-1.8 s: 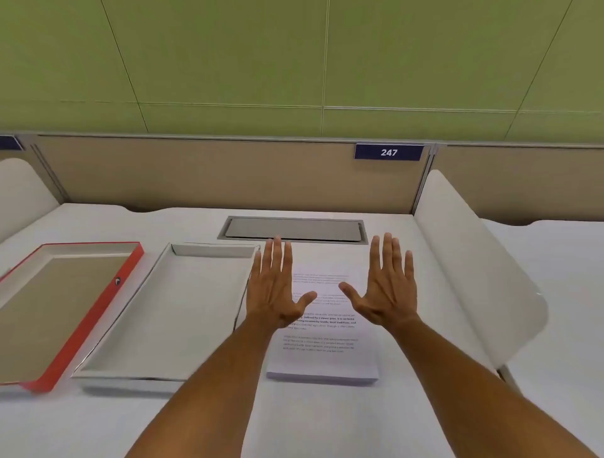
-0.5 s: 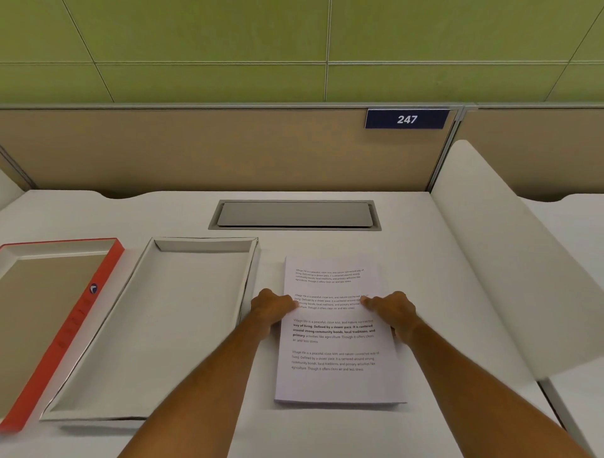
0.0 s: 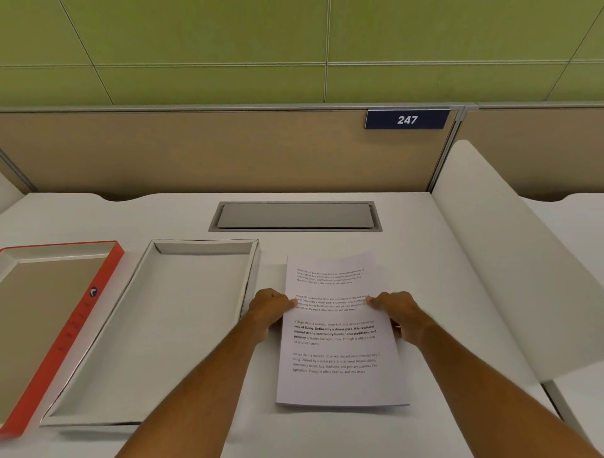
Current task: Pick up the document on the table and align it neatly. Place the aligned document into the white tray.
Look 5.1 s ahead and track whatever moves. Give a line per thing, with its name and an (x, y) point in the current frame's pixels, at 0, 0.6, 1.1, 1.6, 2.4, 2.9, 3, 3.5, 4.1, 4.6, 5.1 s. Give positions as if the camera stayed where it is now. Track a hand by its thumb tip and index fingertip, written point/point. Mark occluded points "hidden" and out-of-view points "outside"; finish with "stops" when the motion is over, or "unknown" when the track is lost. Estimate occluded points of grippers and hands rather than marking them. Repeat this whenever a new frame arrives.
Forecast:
stack of printed white paper: (338, 326) (340, 320) (347, 266) (350, 274) (346, 276) (347, 273) (347, 273) (346, 275) (304, 273) (184, 297) (175, 316)
left hand: (294, 303)/(287, 305) (292, 299)/(292, 297) (289, 264)/(284, 256) (294, 251)/(290, 235) (290, 254)/(283, 245) (290, 261)/(283, 251) (289, 262)/(283, 252) (287, 266)/(282, 256) (225, 246)/(222, 240) (134, 269)/(133, 270) (138, 288)/(131, 287)
right hand: (368, 302)/(370, 306) (385, 304)/(381, 301) (403, 271)/(398, 261) (388, 261)/(383, 229) (400, 267)/(399, 251) (399, 278)/(396, 266) (399, 278)/(396, 267) (399, 274)/(396, 268) (363, 242)/(354, 235) (246, 267)/(254, 278) (226, 294)/(230, 295)

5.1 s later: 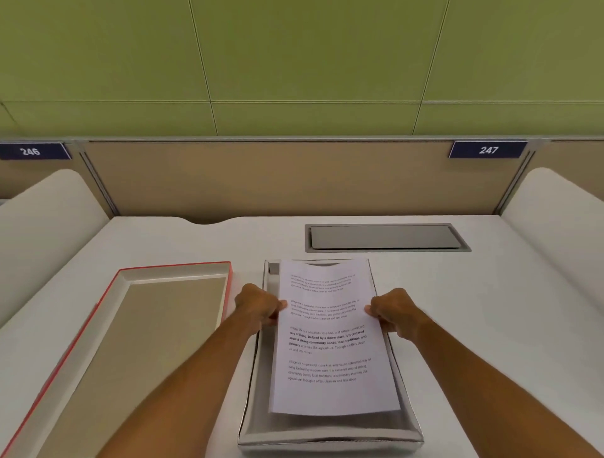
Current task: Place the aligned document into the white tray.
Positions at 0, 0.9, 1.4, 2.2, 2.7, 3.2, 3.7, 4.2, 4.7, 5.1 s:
stack of printed white paper: (329, 331) (323, 343) stops
left hand: (285, 306)/(276, 305) (277, 307)/(273, 306) (273, 259)/(273, 293) (310, 404)/(279, 333) (288, 412)/(277, 340) (310, 361)/(286, 343) (257, 306)/(268, 344) (302, 351)/(270, 311) (282, 381)/(236, 320) (248, 393)/(210, 334)
right hand: (369, 310)/(372, 311) (359, 316)/(363, 314) (352, 274)/(358, 288) (343, 397)/(358, 326) (363, 417)/(356, 340) (347, 381)/(354, 340) (368, 307)/(357, 327) (326, 343)/(350, 305) (294, 393)/(320, 310) (258, 408)/(292, 322)

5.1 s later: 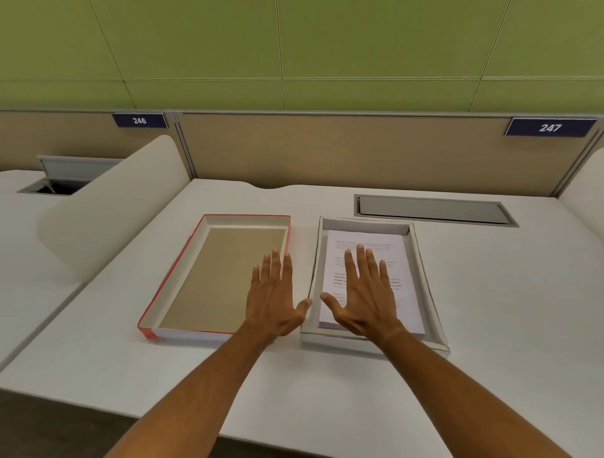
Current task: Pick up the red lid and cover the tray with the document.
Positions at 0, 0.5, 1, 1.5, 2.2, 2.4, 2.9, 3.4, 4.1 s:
red cardboard box lid: (226, 273) (226, 275) (234, 236) (255, 221) (338, 251) (357, 261) (373, 273) (370, 277) (368, 281)
left hand: (311, 296)/(285, 251) (282, 290)/(276, 287) (256, 219)/(251, 222) (194, 179)/(206, 186) (280, 246)/(280, 255) (299, 256)/(296, 265) (318, 267)/(311, 276) (315, 267)/(310, 274) (313, 269)/(307, 272)
right hand: (324, 293)/(348, 249) (300, 285)/(335, 252) (293, 261)/(318, 236) (307, 255)/(295, 260) (400, 256)/(396, 262) (419, 264)/(415, 269) (435, 275)/(430, 282) (429, 275)/(431, 281) (427, 279)/(431, 287)

